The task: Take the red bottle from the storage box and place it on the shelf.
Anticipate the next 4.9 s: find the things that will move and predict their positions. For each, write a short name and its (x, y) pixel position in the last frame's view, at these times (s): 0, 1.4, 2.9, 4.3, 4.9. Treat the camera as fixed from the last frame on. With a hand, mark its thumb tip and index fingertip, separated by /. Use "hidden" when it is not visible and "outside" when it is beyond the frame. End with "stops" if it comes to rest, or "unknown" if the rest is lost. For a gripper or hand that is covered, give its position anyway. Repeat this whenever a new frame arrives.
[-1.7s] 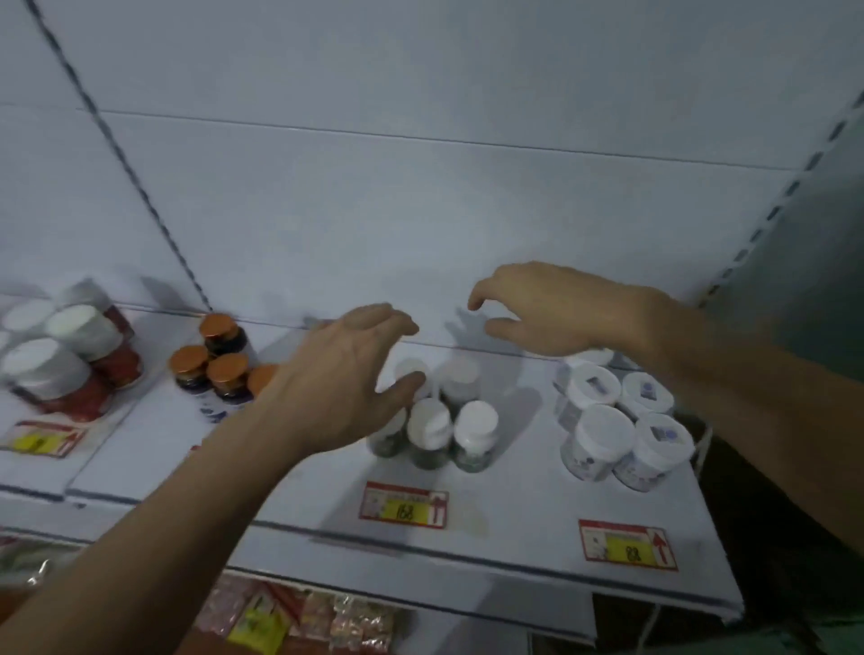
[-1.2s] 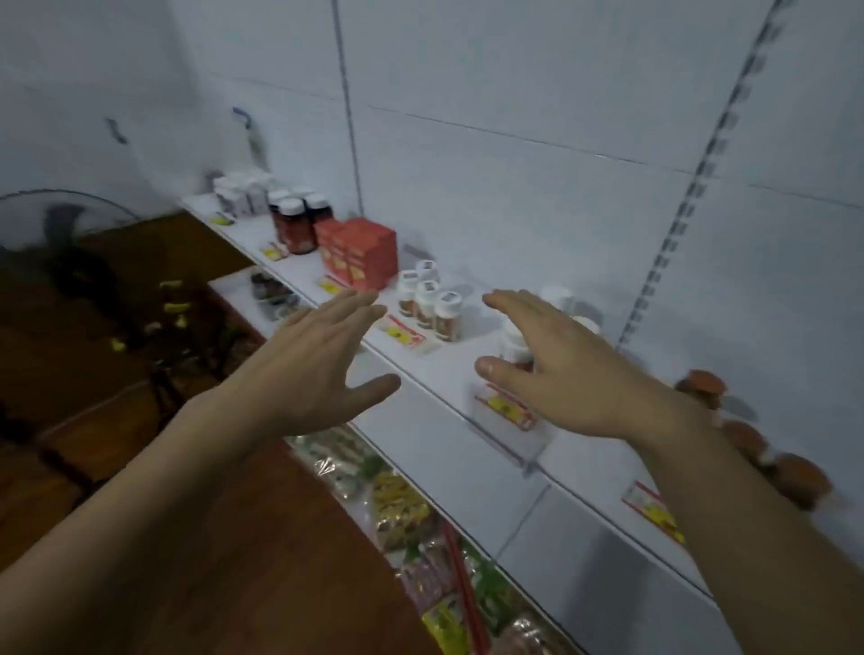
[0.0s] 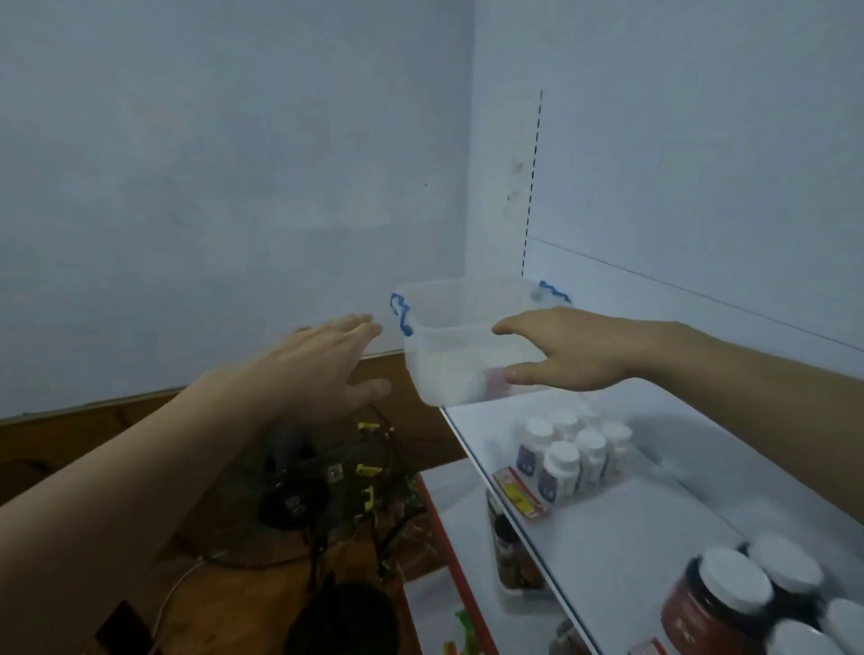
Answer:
red bottle with white cap: (497, 382) (480, 343) (461, 281) hidden hidden
left hand: (393, 377)/(386, 315) (426, 305)/(429, 315) (450, 303)/(455, 283) unknown
right hand: (502, 367)/(494, 322) (467, 342)/(469, 334) (508, 297)/(507, 305) unknown

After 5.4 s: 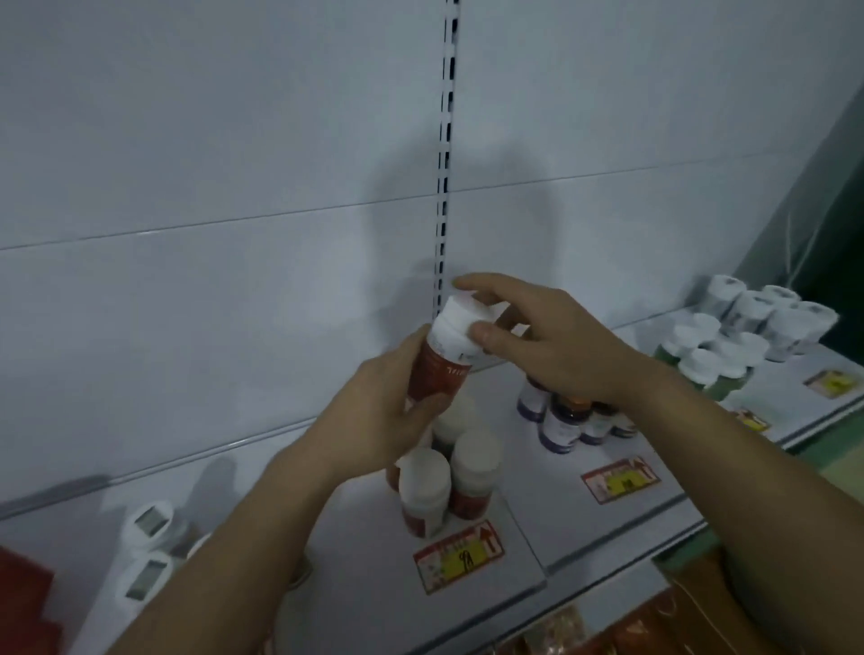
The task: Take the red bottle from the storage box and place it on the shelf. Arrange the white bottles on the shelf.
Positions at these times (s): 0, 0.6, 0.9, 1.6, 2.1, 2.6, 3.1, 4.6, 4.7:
red bottle with white cap: (447, 351) (432, 344) (432, 371) (430, 381) stops
left hand: (451, 393)/(453, 333) (429, 407)/(394, 350) (432, 409)/(398, 351) (425, 416)/(405, 350) (440, 375)/(420, 324) (674, 368)/(631, 301) outside (790, 309)/(774, 294) (785, 309)/(771, 295)
right hand: (474, 325)/(454, 286) (436, 324)/(414, 304) (430, 367)/(412, 349) (423, 360)/(408, 350) (497, 355)/(481, 336) (724, 392)/(726, 335) outside (727, 287)/(708, 275) (725, 284)/(710, 275)

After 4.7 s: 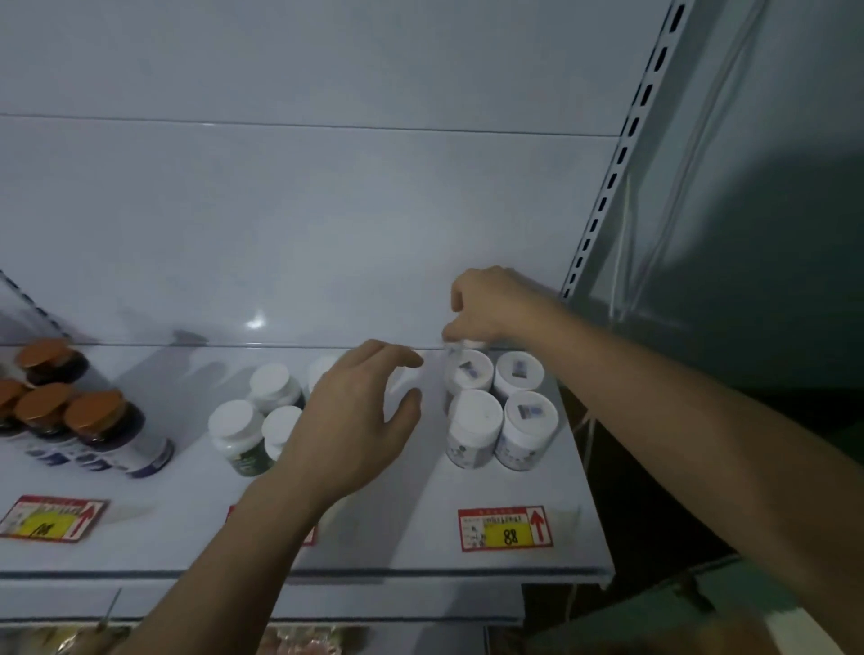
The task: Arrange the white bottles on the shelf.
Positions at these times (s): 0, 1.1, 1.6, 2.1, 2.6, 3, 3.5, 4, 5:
white bottle with barcode lid: (466, 343) (409, 421) (421, 445) (419, 439) (422, 437) (429, 437) stops
left hand: (419, 390)/(423, 362) (328, 365)/(325, 319) (379, 385)/(380, 352) (423, 442)/(429, 411) (429, 441)/(433, 405) (434, 439)/(439, 406) (464, 345)/(469, 326) (466, 369)/(475, 351) (479, 417)/(459, 328)
right hand: (449, 330)/(461, 312) (422, 419)/(373, 400) (447, 399)/(412, 353) (462, 438)/(456, 380) (495, 395)/(498, 371) (532, 439)/(533, 402) (520, 348)/(511, 330) (518, 372)/(506, 345) (526, 417)/(522, 335)

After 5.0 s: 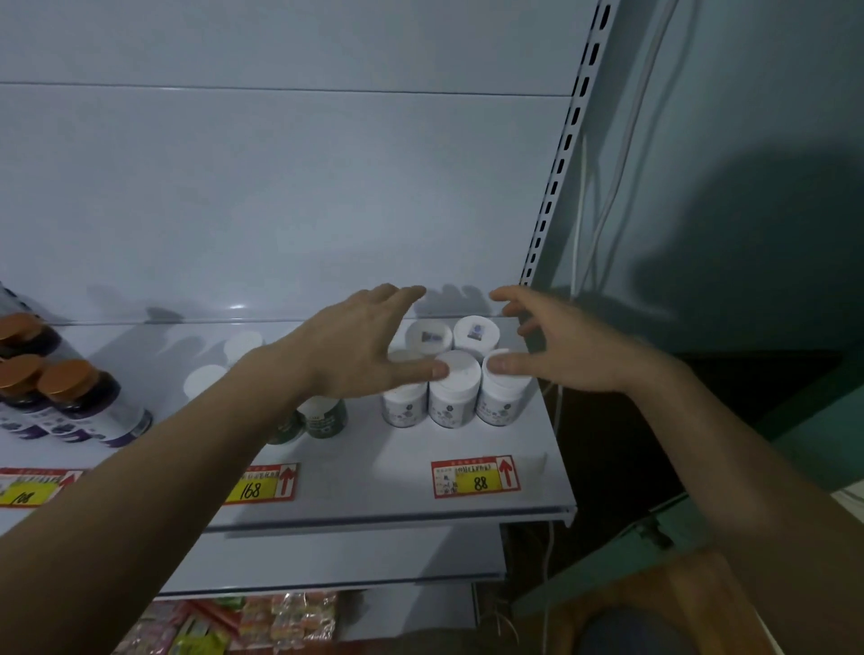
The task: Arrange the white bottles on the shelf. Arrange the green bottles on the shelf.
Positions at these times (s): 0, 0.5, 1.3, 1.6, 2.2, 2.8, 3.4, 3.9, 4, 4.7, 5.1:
white bottle with plain lid: (454, 389) (456, 384) (459, 385) (458, 385) (462, 381) (472, 385) (468, 389) (467, 389) (467, 389) (464, 396) (464, 396)
white bottle with barcode lid: (428, 339) (428, 339) (428, 339) (430, 340) hidden hidden (440, 340) stops
left hand: (445, 368)/(427, 289) (459, 434)/(457, 313) (464, 444)/(403, 307) (466, 430)/(410, 310) (497, 382)/(490, 316) (510, 391)/(497, 316) (461, 422)/(414, 325) (468, 410)/(433, 334) (469, 410)/(433, 333) (389, 367)/(371, 287) (222, 381)/(224, 342)
right hand: (488, 365)/(488, 295) (481, 419)/(470, 309) (497, 415)/(519, 316) (492, 434)/(506, 347) (466, 411)/(478, 350) (478, 419)/(489, 352) (488, 410)/(483, 333) (474, 414)/(493, 354) (474, 412)/(492, 350) (470, 356)/(493, 283) (309, 378)/(313, 339)

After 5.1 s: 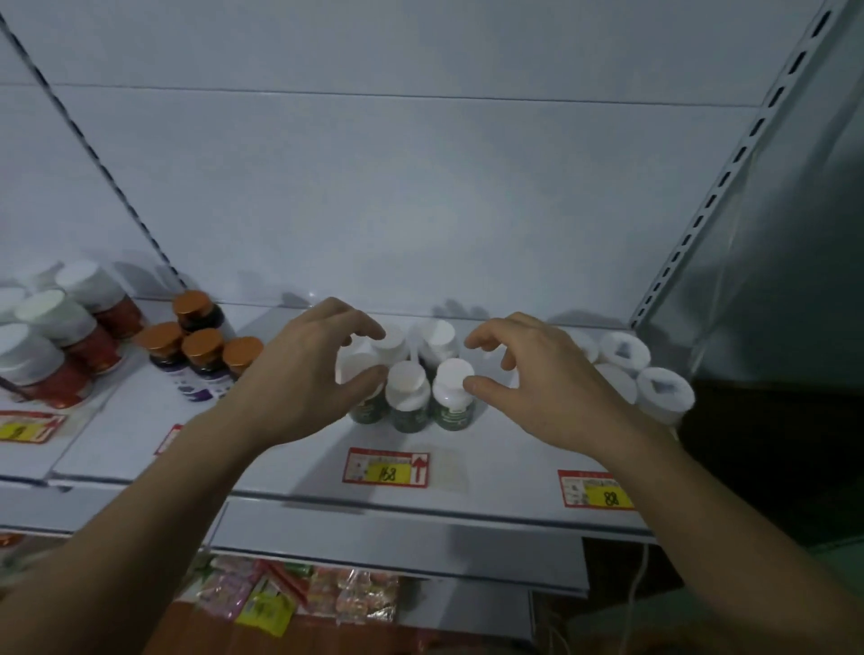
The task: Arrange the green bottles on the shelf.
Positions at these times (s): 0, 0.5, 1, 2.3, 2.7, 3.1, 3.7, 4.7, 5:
green bottle with white cap: (408, 397) (397, 397) (390, 403) (390, 403) (390, 403) (390, 403) (390, 403) (401, 395) (401, 394)
left hand: (388, 370)/(385, 334) (360, 387)/(363, 354) (371, 426)/(351, 374) (371, 423)/(353, 380) (371, 424)/(353, 381) (356, 401)/(334, 343) (393, 335)/(399, 319) (397, 427)/(382, 346) (399, 417)/(375, 351)
right hand: (465, 376)/(466, 338) (399, 378)/(398, 355) (347, 374)/(347, 340) (410, 372)/(409, 335) (459, 403)/(446, 359) (455, 346)/(454, 322) (427, 348)/(425, 333) (412, 430)/(447, 358) (407, 424)/(448, 361)

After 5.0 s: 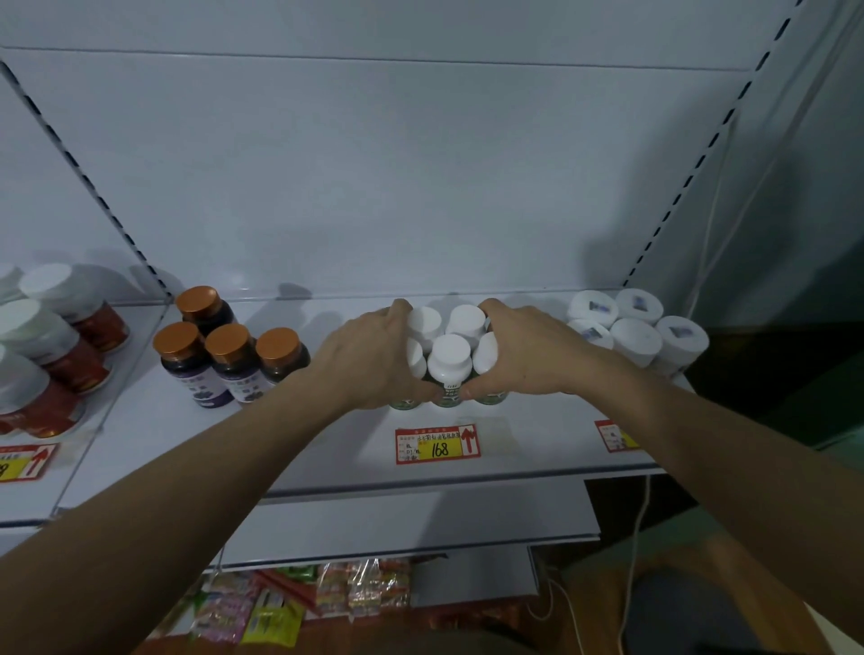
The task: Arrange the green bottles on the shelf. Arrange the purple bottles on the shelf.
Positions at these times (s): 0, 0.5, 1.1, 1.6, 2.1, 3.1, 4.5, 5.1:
green bottle with white cap: (410, 369) (403, 368) (403, 366) (400, 368) (401, 367) (401, 365) (391, 384) (391, 384)
green bottle with white cap: (450, 367) (449, 369) (448, 368) (444, 371) (445, 367) (445, 364) (436, 382) (436, 382)
left hand: (445, 392)/(408, 330) (434, 399)/(400, 330) (452, 392)/(417, 337) (453, 402)/(419, 349) (447, 404)/(409, 337) (457, 392)/(413, 331) (296, 347)/(260, 271) (153, 382)/(143, 284)
right hand: (455, 397)/(481, 332) (454, 396)/(486, 313) (452, 396)/(484, 358) (456, 401)/(476, 340) (458, 407)/(476, 340) (452, 397)/(471, 334) (442, 338)/(436, 255) (237, 385)/(254, 291)

